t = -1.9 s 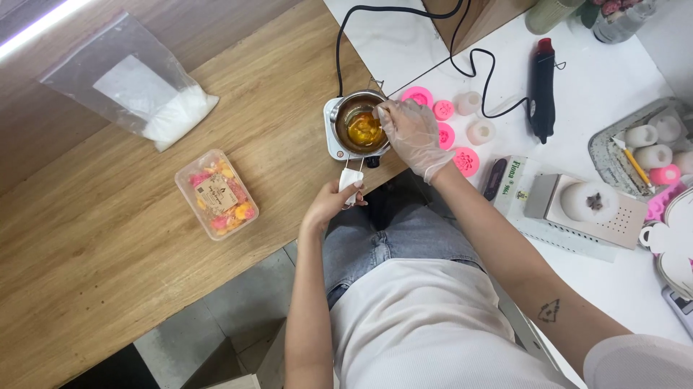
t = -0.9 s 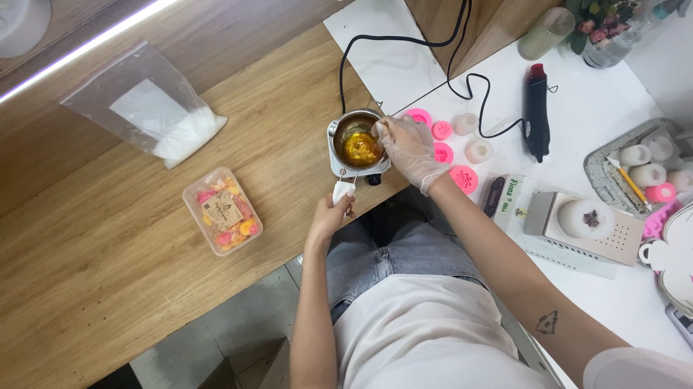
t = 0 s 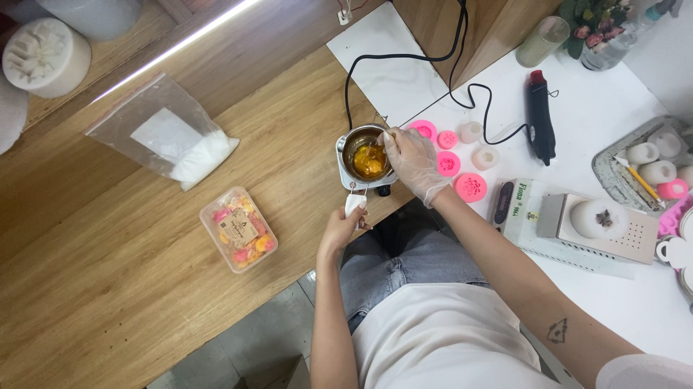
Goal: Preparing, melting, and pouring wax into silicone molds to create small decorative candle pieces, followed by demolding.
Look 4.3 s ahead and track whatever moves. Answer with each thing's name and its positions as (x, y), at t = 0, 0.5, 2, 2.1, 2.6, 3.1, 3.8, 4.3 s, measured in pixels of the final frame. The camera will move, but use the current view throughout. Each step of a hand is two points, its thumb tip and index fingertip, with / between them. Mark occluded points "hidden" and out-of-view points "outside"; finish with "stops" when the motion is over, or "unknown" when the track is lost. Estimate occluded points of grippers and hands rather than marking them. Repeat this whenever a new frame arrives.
gold stirring spoon: (381, 147) (382, 148) (374, 157) (374, 157) (379, 154) (375, 151) (368, 151) (367, 151)
right hand: (385, 136)/(384, 142) (385, 139)/(384, 145) (374, 155)/(376, 154) (373, 157)/(375, 155) (380, 150)/(383, 151) (377, 146)/(380, 144) (366, 149)/(369, 148) (368, 150)/(369, 143)

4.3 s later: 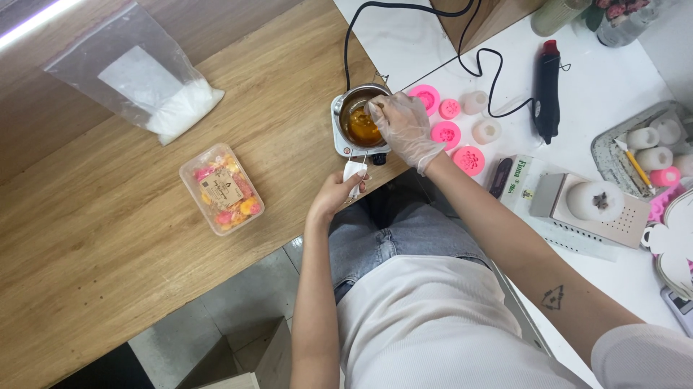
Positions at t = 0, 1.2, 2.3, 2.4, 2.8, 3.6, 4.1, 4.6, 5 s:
gold stirring spoon: (370, 111) (384, 109) (382, 107) (385, 110) (379, 109) (377, 110) (391, 108) (386, 105) (381, 110)
left hand: (362, 173)/(366, 178) (360, 172)/(365, 175) (362, 172)/(366, 179) (361, 173)/(366, 179) (359, 174)/(356, 181) (351, 174)/(323, 161) stops
right hand: (372, 109)/(372, 103) (387, 97)/(385, 105) (385, 95)/(379, 108) (391, 95)/(387, 112) (388, 97)/(382, 107) (384, 101)/(375, 107) (404, 96)/(392, 105) (394, 99)/(386, 106) (388, 103)/(382, 109)

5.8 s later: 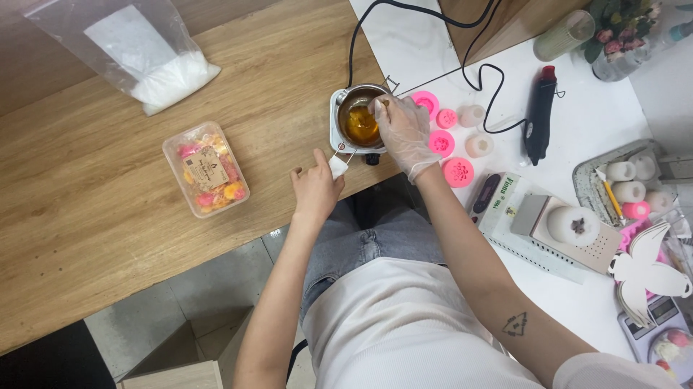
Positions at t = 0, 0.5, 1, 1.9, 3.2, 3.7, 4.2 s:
right hand: (376, 105)/(373, 113) (373, 106)/(372, 112) (374, 103)/(372, 110) (377, 96)/(374, 100) (379, 95)/(382, 103) (394, 98)/(383, 112) (395, 96)/(381, 111)

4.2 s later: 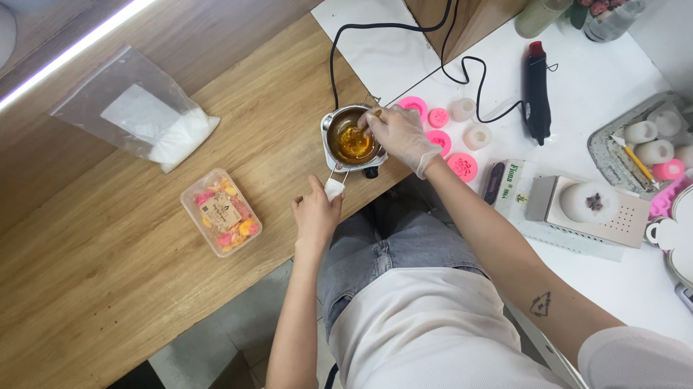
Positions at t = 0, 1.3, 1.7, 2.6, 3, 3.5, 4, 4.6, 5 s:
gold stirring spoon: (366, 126) (374, 127) (372, 118) (374, 130) (374, 130) (378, 119) (386, 123) (387, 122) (383, 130)
right hand: (371, 113)/(363, 129) (382, 114)/(376, 125) (381, 105)/(375, 117) (379, 128)/(374, 126) (379, 134)/(371, 128) (391, 117)/(383, 117) (397, 108)/(392, 119) (396, 112)/(389, 122) (390, 124)/(379, 132)

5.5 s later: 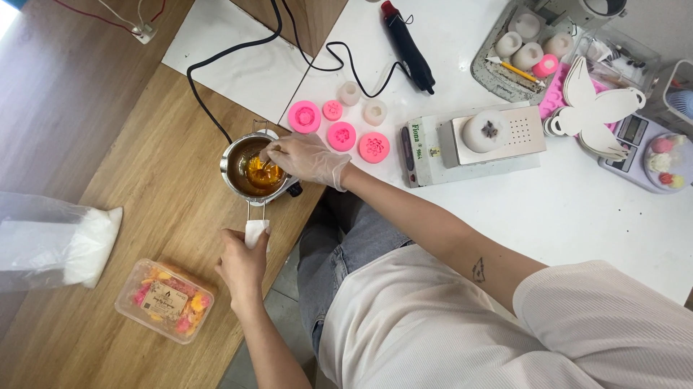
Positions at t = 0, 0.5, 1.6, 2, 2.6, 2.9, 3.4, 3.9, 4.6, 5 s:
gold stirring spoon: (265, 160) (266, 158) (260, 163) (267, 153) (271, 150) (269, 149) (269, 152) (273, 150) (280, 167) (280, 167)
folded white tissue: (257, 231) (256, 231) (255, 229) (256, 229) (255, 229) (256, 228) (255, 228) (256, 235) (252, 250) (229, 256)
left hand: (268, 232)/(241, 237) (266, 233)/(240, 236) (265, 233)/(238, 235) (266, 232)/(240, 235) (267, 232)/(239, 235) (266, 232)/(240, 235) (264, 233)/(239, 234) (268, 236)/(240, 237) (249, 243)/(235, 256) (222, 244)/(214, 258)
right hand: (270, 151)/(267, 156) (264, 158)/(260, 161) (259, 158)/(260, 170) (257, 150)/(261, 159) (260, 142)/(270, 156) (257, 139)/(265, 151) (259, 140)/(269, 154) (265, 140)/(272, 152) (365, 160)/(373, 125) (479, 163)/(535, 118)

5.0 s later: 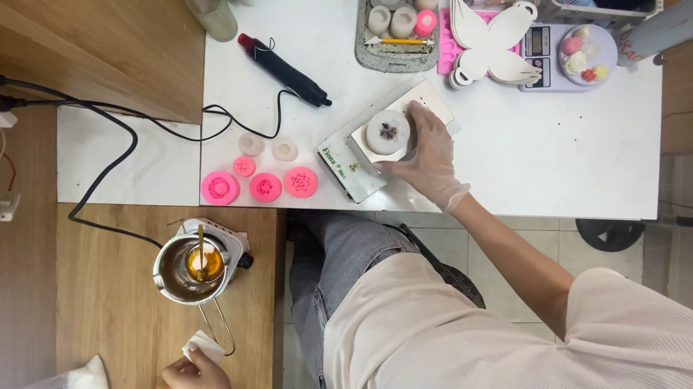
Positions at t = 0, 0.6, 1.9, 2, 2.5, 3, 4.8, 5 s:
folded white tissue: (205, 348) (207, 336) (230, 337) (231, 336) (234, 332) (233, 331) hidden (176, 351)
large white cylindrical silicone mold: (388, 132) (414, 169) (393, 164) (393, 165) (394, 130) (398, 128) hidden (298, 30)
left hand: (191, 342)/(190, 357) (190, 333)/(192, 349) (214, 333)/(214, 350) (214, 332)/(215, 349) (219, 329)/(219, 346) (220, 328)/(217, 344) unknown
right hand: (382, 168)/(413, 103) (380, 204)/(438, 127) (354, 194)/(412, 114) (356, 195)/(414, 116) (367, 152)/(402, 96) (379, 148)/(408, 104) (299, 30)/outside (280, 114)/(272, 77)

